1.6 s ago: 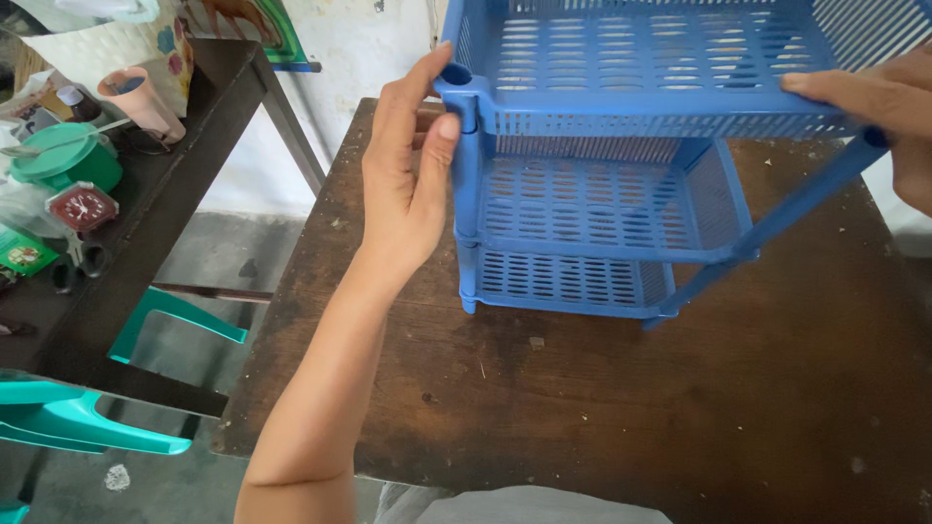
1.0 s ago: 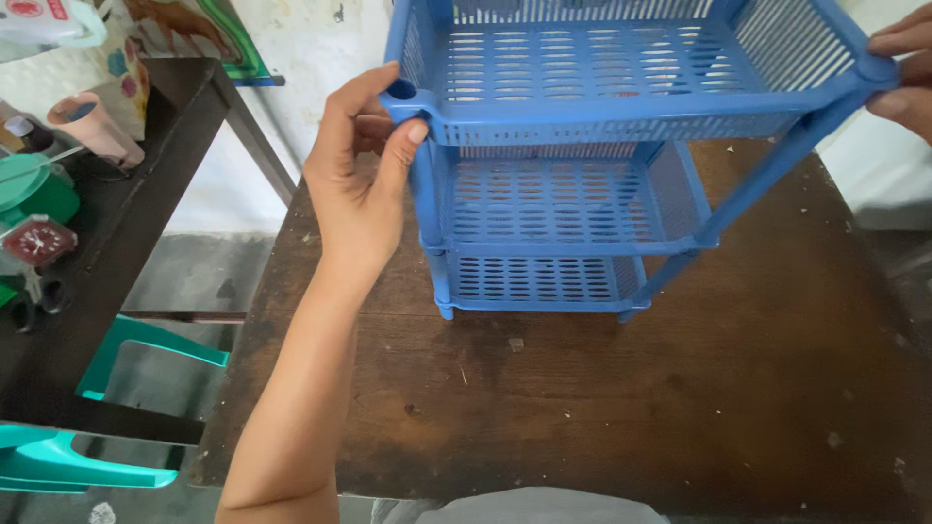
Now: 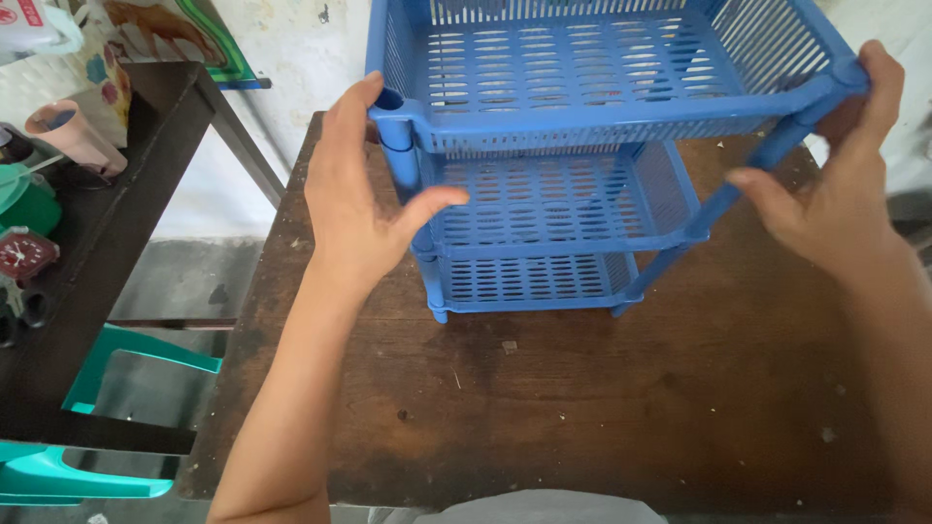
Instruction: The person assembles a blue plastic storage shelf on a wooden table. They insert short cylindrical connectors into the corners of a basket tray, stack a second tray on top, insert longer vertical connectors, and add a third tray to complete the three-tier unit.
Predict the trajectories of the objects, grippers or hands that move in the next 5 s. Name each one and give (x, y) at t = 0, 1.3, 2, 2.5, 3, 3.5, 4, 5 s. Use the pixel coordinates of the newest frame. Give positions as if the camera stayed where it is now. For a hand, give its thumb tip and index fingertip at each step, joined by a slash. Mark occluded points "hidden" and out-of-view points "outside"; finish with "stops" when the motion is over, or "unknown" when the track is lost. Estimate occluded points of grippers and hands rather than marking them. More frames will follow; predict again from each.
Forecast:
blue three-tier plastic shelf: (565, 172) (552, 196) (528, 195) (549, 205) stops
short blue cylindrical connector: hidden hidden (507, 370) (459, 390) (459, 390) (459, 390) (459, 390) (451, 363)
left hand: (471, 196)/(370, 90) (573, 313)/(461, 129) (387, 153)/(339, 78) (347, 151)/(339, 82) (514, 266)/(469, 143) (501, 245)/(467, 148) (510, 253)/(472, 163) (453, 209)/(417, 141)
right hand: (742, 161)/(861, 62) (734, 190)/(753, 128) (547, 331)/(561, 259) (853, 92)/(864, 77) (741, 115)/(819, 23) (741, 116)/(804, 32) (738, 124)/(802, 35) (733, 138)/(812, 56)

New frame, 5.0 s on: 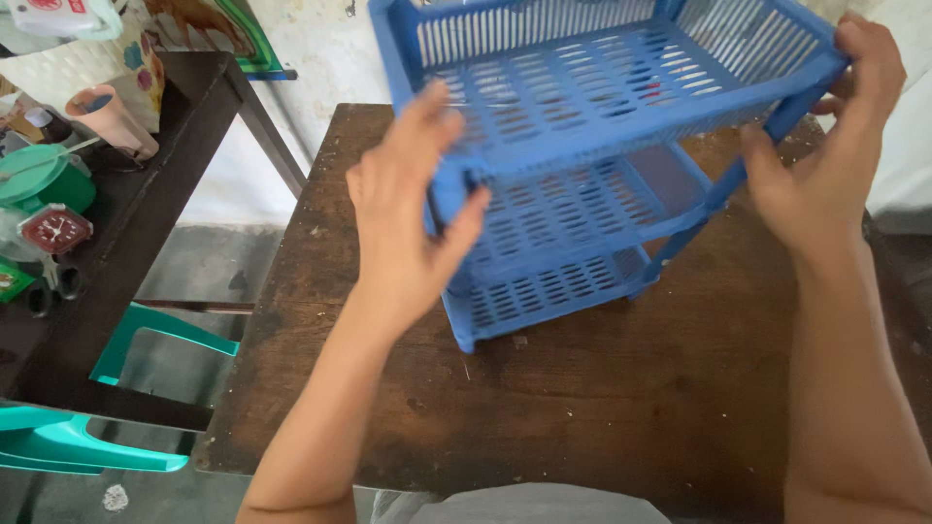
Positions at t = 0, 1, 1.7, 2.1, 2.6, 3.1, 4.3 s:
blue three-tier plastic shelf: (568, 189) (556, 181) (554, 189) (558, 189) (543, 182) (539, 184) (527, 169)
short blue cylindrical connector: (466, 346) (442, 323) (442, 323) (442, 323) (424, 279) (423, 274) (453, 317)
short blue cylindrical connector: (635, 294) (615, 318) (615, 318) (615, 318) (584, 339) (583, 337) (673, 243)
left hand: (474, 196)/(443, 126) (456, 207)/(361, 149) (440, 234)/(421, 196) (452, 268)/(406, 228) (419, 229)/(383, 184) (454, 270)/(417, 242) (442, 216)/(440, 218)
right hand: (757, 136)/(842, 53) (726, 177)/(848, 119) (684, 210)/(686, 203) (659, 266)/(703, 232) (600, 323)/(626, 289) (597, 341)/(612, 289) (665, 217)/(657, 211)

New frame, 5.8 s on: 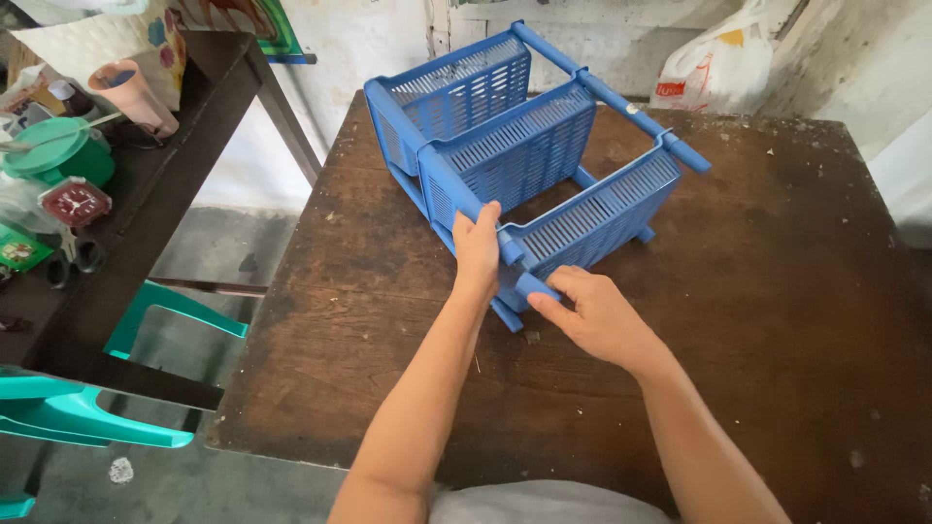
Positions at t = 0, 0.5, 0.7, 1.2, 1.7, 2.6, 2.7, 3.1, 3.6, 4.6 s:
blue three-tier plastic shelf: (517, 167) (518, 166) (521, 166) (522, 171) (496, 167) stops
short blue cylindrical connector: (534, 287) (688, 294) (726, 317) stops
short blue cylindrical connector: (692, 159) (691, 155) (694, 167) (679, 204) (625, 233) (623, 230) (623, 230) (623, 228) (623, 224) (633, 244)
left hand: (495, 204)/(494, 204) (492, 205)/(491, 208) (484, 206)/(483, 206) (522, 210)/(484, 175) (605, 206)/(577, 213) (599, 201)/(575, 215) stops
right hand: (534, 297)/(547, 301) (683, 302)/(700, 290) (712, 327)/(732, 319) (688, 218)/(685, 213) (632, 216)/(624, 245) (630, 213)/(621, 243) (630, 213)/(621, 245) (633, 208)/(622, 242) (613, 215)/(629, 237) (624, 248)/(635, 230)

